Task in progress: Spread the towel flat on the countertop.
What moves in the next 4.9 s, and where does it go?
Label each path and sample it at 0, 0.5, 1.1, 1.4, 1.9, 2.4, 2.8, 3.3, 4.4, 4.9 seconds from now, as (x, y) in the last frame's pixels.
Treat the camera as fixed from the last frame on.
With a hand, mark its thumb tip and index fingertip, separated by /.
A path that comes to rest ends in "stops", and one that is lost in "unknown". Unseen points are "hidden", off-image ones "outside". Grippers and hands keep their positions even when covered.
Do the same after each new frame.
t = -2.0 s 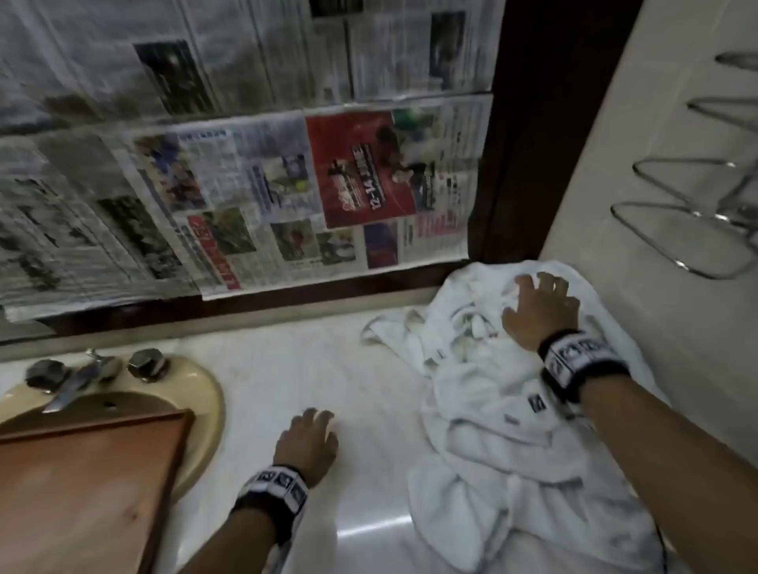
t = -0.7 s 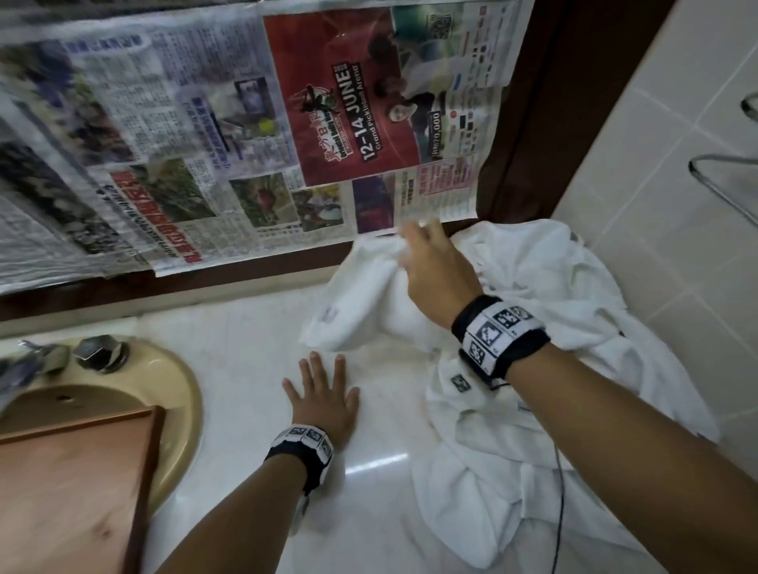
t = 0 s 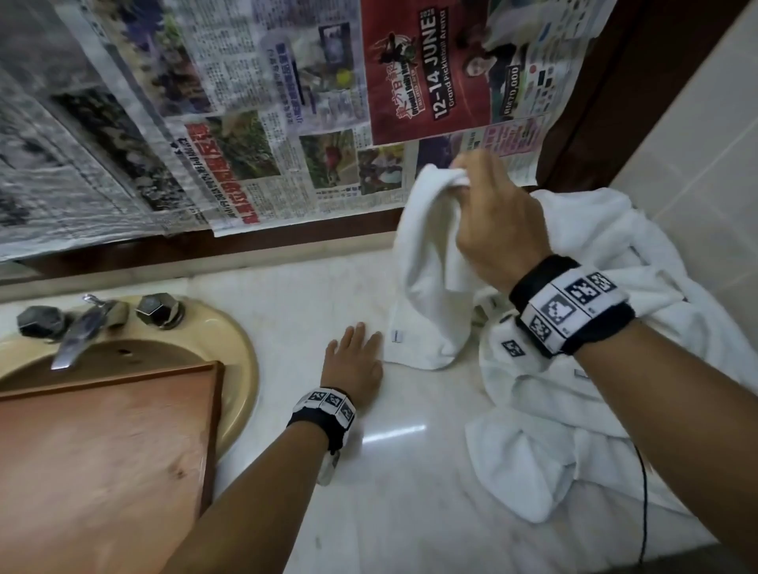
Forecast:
white hand towel: (429, 278) (322, 358) (368, 427) (376, 431) (379, 407) (378, 379) (359, 354) (381, 395) (369, 365) (366, 357)
left hand: (375, 361)/(377, 333) (309, 410)/(309, 413) (270, 344)/(267, 334) (281, 357)/(273, 345) (319, 300)/(323, 302) (276, 366)/(282, 355) (213, 267)/(221, 285) (351, 375)/(339, 344) (300, 365)/(292, 383) (350, 417)/(323, 433)
right hand: (457, 184)/(459, 174) (385, 288)/(383, 276) (359, 377)/(365, 346) (390, 408)/(389, 392) (343, 288)/(335, 282) (369, 226)/(375, 247) (414, 222)/(419, 242) (388, 353)/(386, 322) (441, 362)/(428, 332) (414, 391)/(439, 382)

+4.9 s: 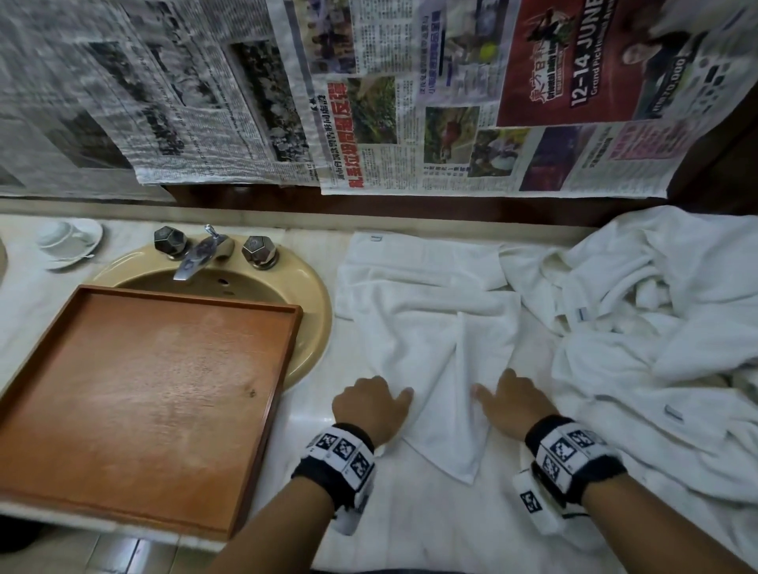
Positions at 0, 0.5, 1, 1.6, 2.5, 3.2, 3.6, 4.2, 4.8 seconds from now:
white hand towel: (432, 337) (433, 330) (428, 375) (422, 401) (421, 398) (422, 405) (423, 395) (439, 387) (432, 385)
left hand: (409, 387)/(379, 396) (406, 362)/(396, 370) (347, 394)/(329, 397) (328, 435)/(317, 431) (386, 413)/(373, 362) (394, 376)/(388, 338) (403, 365)/(392, 326) (420, 329)/(414, 296) (430, 306)/(421, 275)
right hand: (476, 381)/(502, 381) (479, 378)/(475, 360) (515, 419)/(519, 398) (500, 448)/(499, 421) (422, 428)/(448, 369) (455, 385)/(486, 355) (451, 360)/(469, 329) (465, 288)/(476, 263) (440, 293)/(440, 262)

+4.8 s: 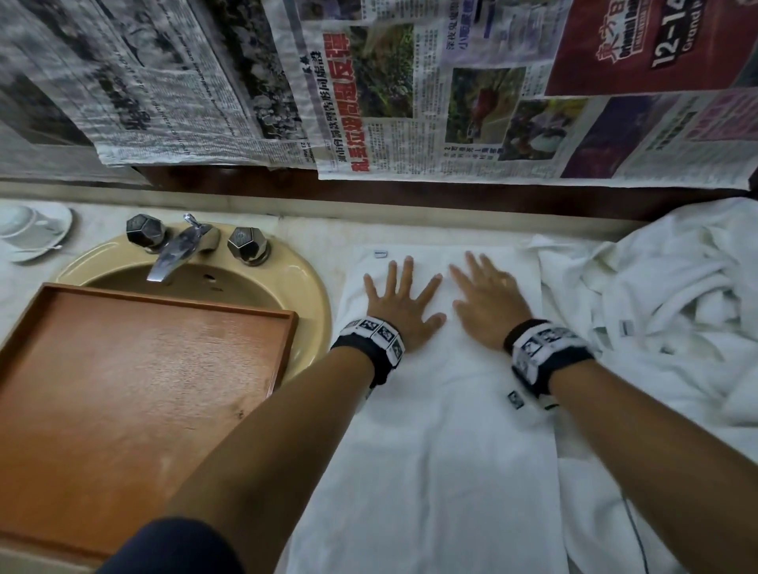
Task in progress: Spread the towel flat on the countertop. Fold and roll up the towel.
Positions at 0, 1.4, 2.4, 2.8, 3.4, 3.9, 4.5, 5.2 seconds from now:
white hand towel: (444, 396) (441, 409) (441, 409) (441, 409) (441, 409) (441, 409) (431, 382) (428, 381)
left hand: (445, 313)/(435, 275) (387, 401)/(370, 355) (398, 537)/(383, 466) (431, 477)/(414, 419) (420, 410)/(406, 361) (422, 355)/(412, 317) (540, 362)/(524, 357) (507, 319)/(509, 323)
right hand: (458, 298)/(458, 260) (480, 423)/(503, 381) (486, 548)/(503, 483) (437, 457)/(447, 405) (482, 392)/(505, 356) (501, 357)/(527, 329) (539, 309)/(547, 315) (506, 270)/(512, 266)

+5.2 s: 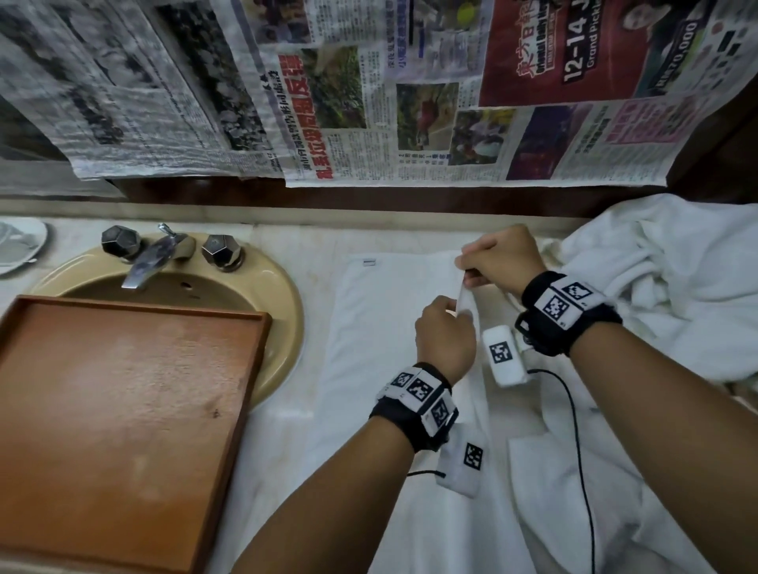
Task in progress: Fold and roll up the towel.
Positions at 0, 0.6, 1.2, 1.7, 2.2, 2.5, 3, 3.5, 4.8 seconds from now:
white hand towel: (397, 373) (383, 396) (389, 386) (390, 384) (377, 398) (371, 408) (374, 419) (367, 409) (389, 411)
left hand: (463, 309)/(465, 313) (336, 314)/(334, 331) (339, 290)/(339, 297) (344, 287)/(338, 299) (327, 304)/(321, 316) (321, 392)/(307, 385) (326, 402)/(332, 400) (331, 387)/(308, 406) (369, 385)/(381, 345)
right hand: (461, 264)/(466, 260) (406, 275)/(405, 266) (406, 270)/(403, 265) (409, 257)/(412, 257) (394, 308)/(398, 292) (366, 409)/(373, 411) (372, 430)/(376, 444) (338, 413)/(332, 424) (394, 394)/(411, 353)

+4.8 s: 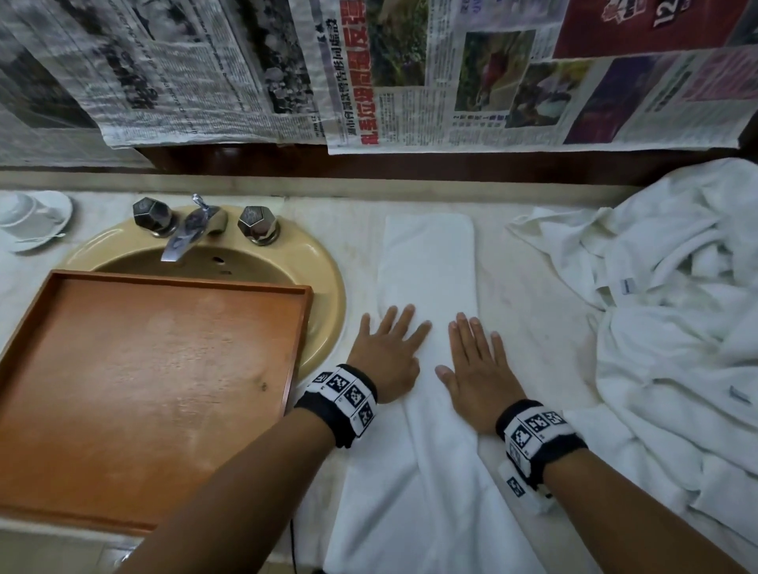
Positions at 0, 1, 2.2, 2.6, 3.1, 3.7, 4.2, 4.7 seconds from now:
white hand towel: (430, 385) (434, 367) (412, 383) (430, 371) (435, 362) (439, 348) (444, 339) (428, 345)
left hand: (416, 359)/(426, 318) (375, 342)/(364, 343) (390, 336)/(380, 354) (432, 353)/(438, 317) (431, 316)/(428, 281) (426, 327)/(429, 289) (432, 297)/(426, 269) (386, 356)/(399, 393)
right hand: (443, 367)/(457, 326) (494, 358)/(491, 355) (422, 359)/(421, 352) (436, 374)/(443, 332) (452, 372)/(473, 332) (453, 308)/(476, 278) (476, 355)/(491, 336) (423, 384)/(436, 372)

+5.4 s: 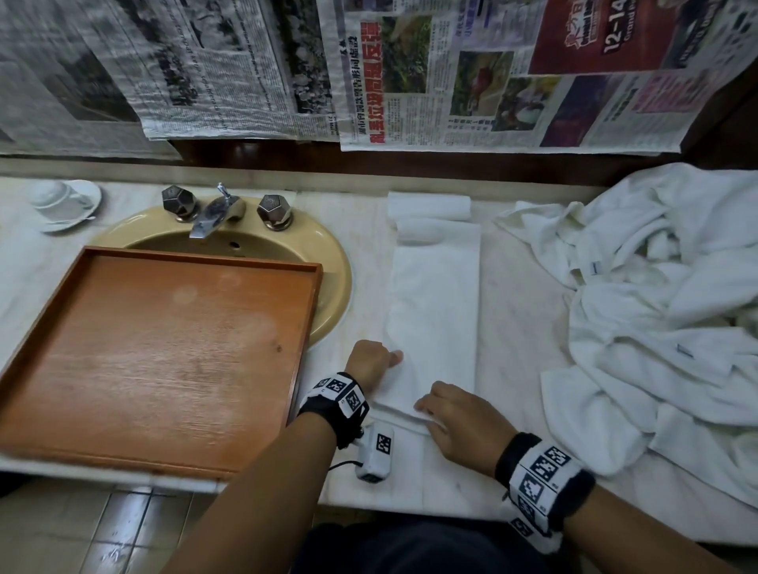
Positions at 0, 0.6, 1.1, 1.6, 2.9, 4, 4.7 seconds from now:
white hand towel: (432, 314) (435, 321) (435, 324) (432, 298) (433, 305) (433, 290) (434, 286)
left hand: (400, 356)/(394, 361) (436, 392)/(431, 346) (415, 344)/(401, 313) (432, 299)/(425, 271) (422, 408)/(418, 391) (421, 374)/(413, 378) (428, 370)/(422, 371)
right hand: (433, 423)/(418, 409) (439, 388)/(445, 350) (462, 351)/(478, 318) (441, 299)/(445, 272) (445, 408)/(444, 398) (438, 360)/(438, 363) (449, 373)/(443, 363)

